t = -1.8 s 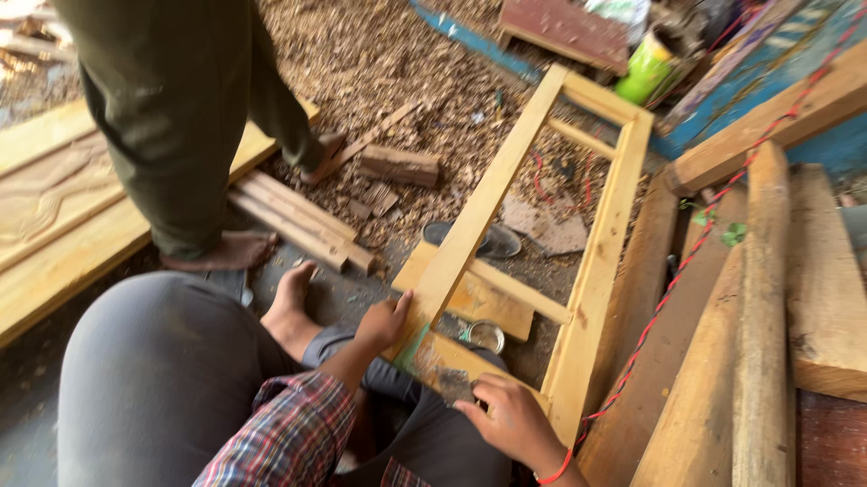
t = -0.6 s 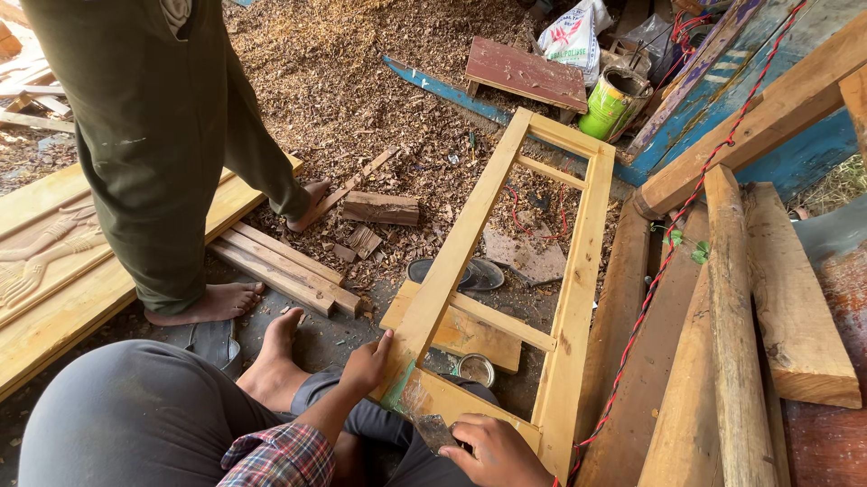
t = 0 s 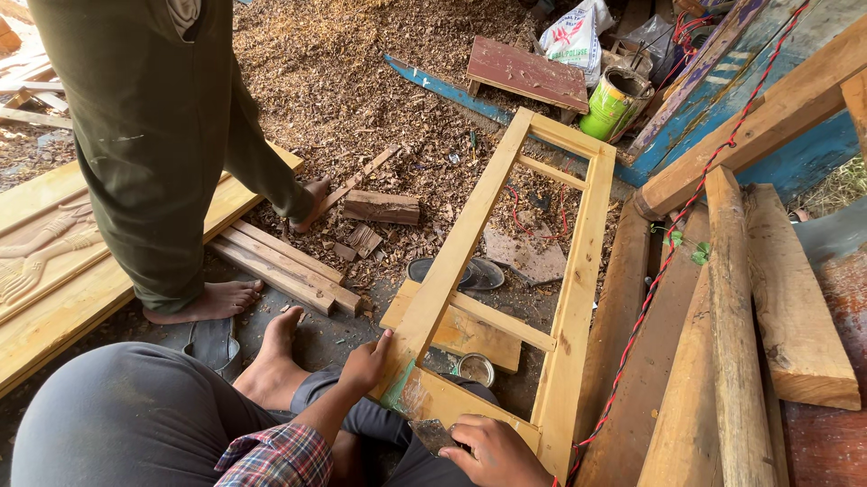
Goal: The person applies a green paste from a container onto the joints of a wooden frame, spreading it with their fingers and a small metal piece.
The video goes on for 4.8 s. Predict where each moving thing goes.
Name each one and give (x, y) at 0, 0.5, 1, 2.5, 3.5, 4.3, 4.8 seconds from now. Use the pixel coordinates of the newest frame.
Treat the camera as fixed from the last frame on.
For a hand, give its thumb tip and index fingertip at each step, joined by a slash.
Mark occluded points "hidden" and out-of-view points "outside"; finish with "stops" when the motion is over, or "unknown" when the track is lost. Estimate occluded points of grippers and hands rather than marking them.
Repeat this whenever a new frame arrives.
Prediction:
flat rectangular metal scraper: (435, 437) (436, 438) (436, 439) (462, 428) hidden (477, 372) (463, 398)
left hand: (388, 331)/(384, 355) (389, 332)/(386, 357) (391, 333)/(386, 359) (414, 315)/(416, 341) (410, 315)/(406, 336) (399, 312)/(391, 330) (413, 328)/(412, 351)
right hand: (442, 454)/(462, 447) (444, 456)/(461, 447) (446, 458)/(463, 450) (471, 439)/(477, 423) (464, 430)/(472, 415) (474, 394)/(475, 398) (449, 401)/(445, 397)

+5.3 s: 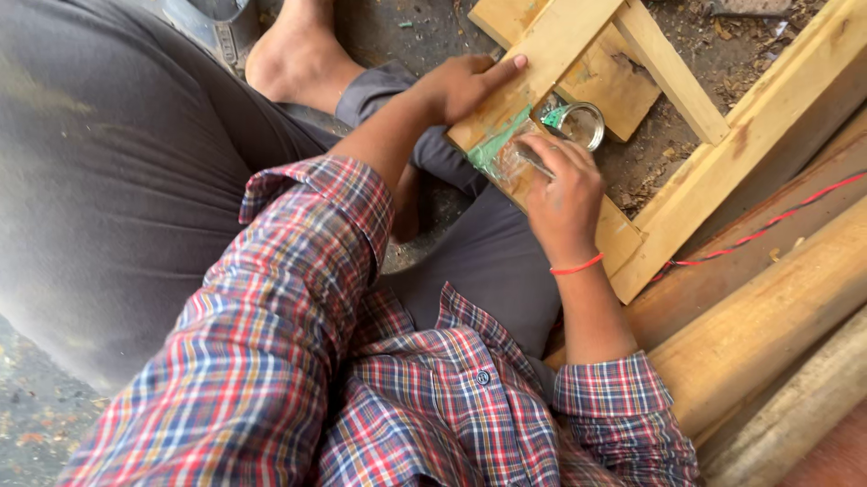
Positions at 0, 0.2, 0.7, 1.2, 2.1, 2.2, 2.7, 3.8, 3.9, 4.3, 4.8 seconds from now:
flat rectangular metal scraper: (531, 160) (513, 185) (520, 181) (553, 189) (616, 203) (682, 193) (754, 221) (763, 200) (754, 202) (747, 196) (634, 216)
green tin of paste: (576, 126) (576, 126) (576, 126) (576, 126) (576, 126) (576, 126) (576, 126) (684, 129) (693, 129) (730, 159) (647, 139)
round metal tin lid: (580, 127) (580, 127) (580, 127) (580, 127) (580, 127) (580, 127) (580, 127) (690, 129) (699, 129) (738, 157) (641, 130)
left hand: (520, 60)/(493, 80) (524, 59)/(493, 79) (523, 57)/(493, 80) (519, 53)/(496, 75) (445, 66)/(450, 30) (432, 62)/outside (621, 175)/(619, 133) (660, 162)/(628, 102) (678, 160)/(652, 93) (685, 192)/(697, 86) (611, 175)/(632, 56)
right hand: (541, 163)/(526, 138) (526, 190)/(514, 159) (535, 188)/(527, 159) (535, 180)/(529, 163) (602, 208)/(607, 195) (665, 218)/(700, 193) (758, 232)/(757, 230) (765, 212)/(766, 203) (759, 211)/(759, 202) (754, 206)/(745, 192) (645, 234)/(648, 214)

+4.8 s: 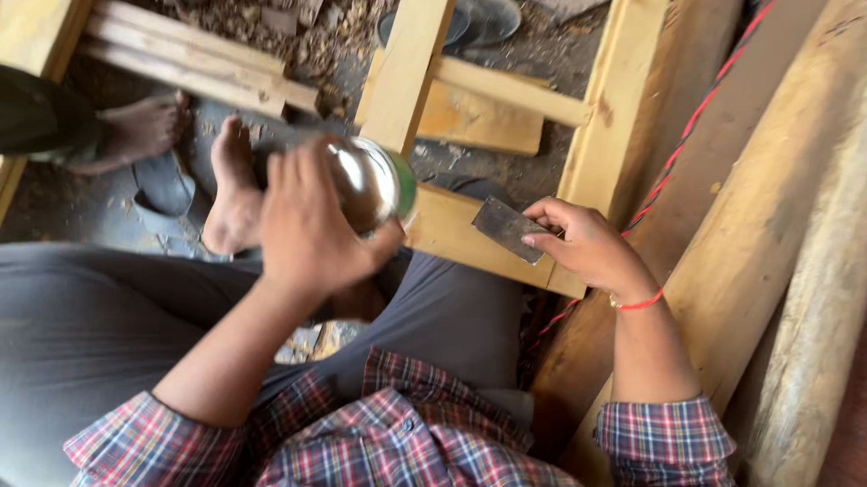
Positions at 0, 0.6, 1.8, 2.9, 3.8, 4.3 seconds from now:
flat rectangular metal scraper: (512, 229) (406, 323) (513, 230) hidden hidden (523, 239)
green tin of paste: (375, 187) (255, 138) (366, 223) (444, 283) (444, 281) (448, 290)
round metal tin lid: (356, 185) (229, 142) (360, 223) (433, 282) (431, 278) (437, 292)
left hand: (387, 220)/(328, 143) (282, 175)/(179, 108) (388, 255)/(337, 177) (450, 346)/(417, 220) (424, 344)/(451, 252) (406, 338)/(458, 279)
right hand: (526, 239)/(528, 220) (415, 332)/(430, 326) (521, 229)/(533, 185) (427, 333)/(439, 231) (442, 325)/(442, 229) (449, 323)/(430, 252)

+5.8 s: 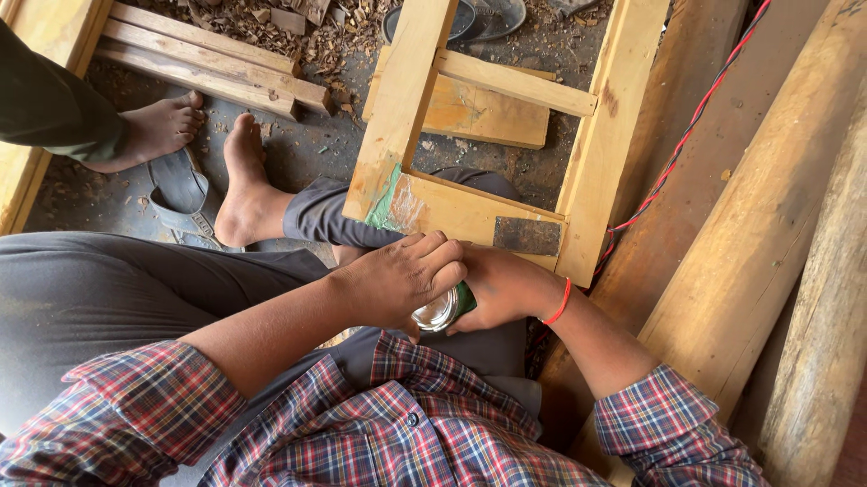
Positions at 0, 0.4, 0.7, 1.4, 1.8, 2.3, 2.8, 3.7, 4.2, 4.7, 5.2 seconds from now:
green tin of paste: (447, 302) (442, 301) (439, 304) (433, 304) (430, 307) (435, 301) (433, 303) (435, 282) (434, 260) (432, 252) (432, 243)
round metal tin lid: (435, 303) (432, 303) (432, 306) (432, 307) (433, 313) (437, 312) (437, 310) (434, 284) (427, 261) (406, 223) (382, 206)
left hand: (408, 343)/(454, 273) (403, 342)/(452, 274) (404, 344)/(448, 279) (407, 342)/(451, 276) (431, 302)/(450, 283) (425, 330)/(449, 287) (426, 325)/(448, 286) (431, 331)/(445, 264) (452, 309)/(438, 235) (419, 246)/(401, 187) (337, 178)/(394, 171)
right hand: (452, 336)/(431, 283) (449, 333)/(429, 282) (449, 333)/(429, 285) (442, 327)/(431, 279) (440, 325)/(416, 265) (443, 322)/(414, 264) (451, 333)/(416, 264) (462, 320)/(435, 234) (455, 304)/(441, 216) (446, 302)/(447, 208) (442, 295)/(454, 200)

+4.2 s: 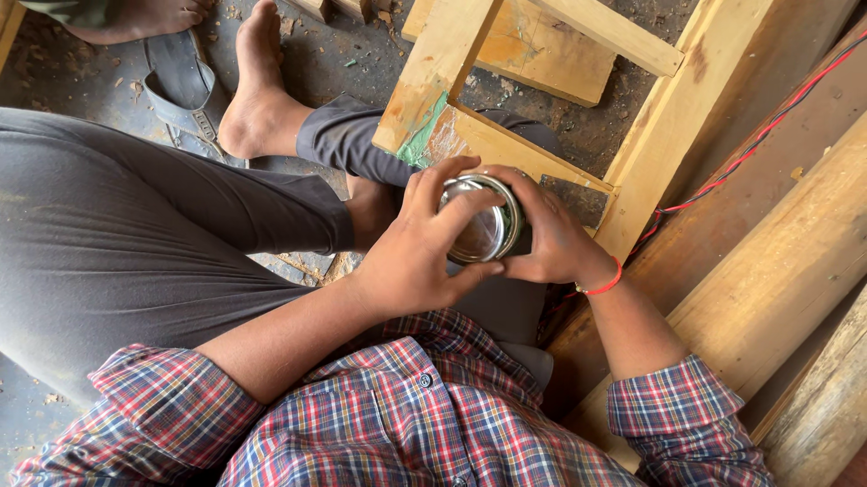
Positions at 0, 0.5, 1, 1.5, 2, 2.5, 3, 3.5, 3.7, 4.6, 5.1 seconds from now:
flat rectangular metal scraper: (576, 200) (576, 200) (576, 200) (569, 198) (564, 197) (597, 168) (557, 156) (476, 162) (471, 166) (505, 150) (486, 162)
green tin of paste: (485, 221) (487, 212) (482, 201) (495, 179) (487, 176) (487, 176) (487, 176) (468, 174) stops
round metal tin lid: (475, 221) (463, 175) (428, 149) (420, 160) (406, 148) (405, 152) (399, 149) (396, 156) stops
left hand: (493, 275)/(497, 194) (478, 205)/(461, 130) (384, 107)/(446, 108) (376, 118)/(455, 134) (358, 110)/(433, 125) (360, 114)/(433, 126) (355, 111)/(421, 117) (346, 119)/(399, 119) (344, 122)/(391, 119) stops
right hand: (487, 268)/(488, 170) (479, 265)/(498, 161) (472, 256)/(504, 153) (490, 229)/(521, 138) (568, 226)/(584, 180) (611, 181)/(618, 180) (557, 165)/(598, 104) (485, 164)/(472, 147) (483, 170)/(469, 153) (510, 145)/(508, 140) (491, 163)/(491, 147)

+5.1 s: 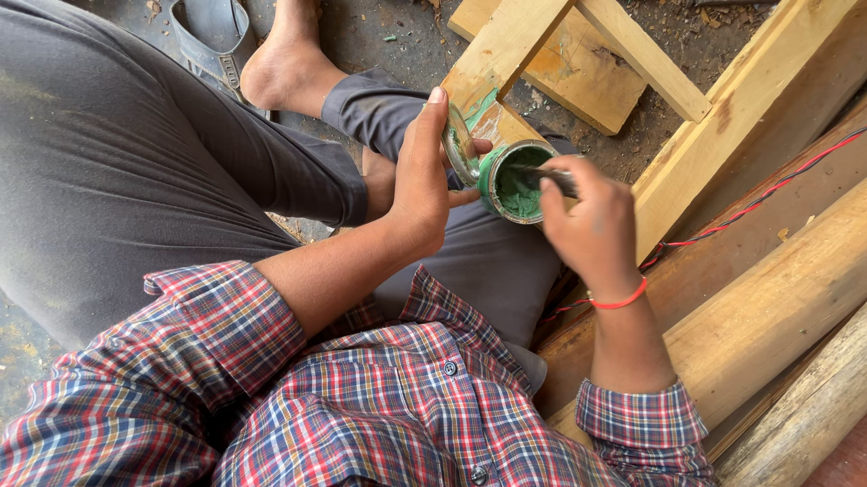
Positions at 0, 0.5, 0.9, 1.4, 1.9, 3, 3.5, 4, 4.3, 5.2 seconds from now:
flat rectangular metal scraper: (542, 177) (538, 183) (571, 174) (537, 179) (547, 181) (569, 180) (574, 172) (557, 175) stops
round metal tin lid: (459, 145) (462, 147) (461, 145) (461, 144) (457, 145) (464, 145) (464, 144) (478, 167) (493, 178) (464, 155)
left hand: (431, 97)/(452, 104) (435, 98)/(459, 107) (434, 99)/(453, 109) (437, 98)/(458, 108) (432, 99)/(453, 106) (440, 100)/(455, 108) (441, 98)/(455, 104) (473, 113)/(474, 128) (493, 124)/(493, 135) (447, 107)/(455, 125)
right hand: (545, 180)/(548, 165) (538, 179)/(540, 168) (581, 169)/(584, 156) (540, 184)/(534, 168) (557, 173)/(546, 167) (578, 171)/(574, 162) (592, 165)/(587, 151) (563, 172)/(563, 153) (564, 170)/(565, 155) (565, 179)/(556, 166)

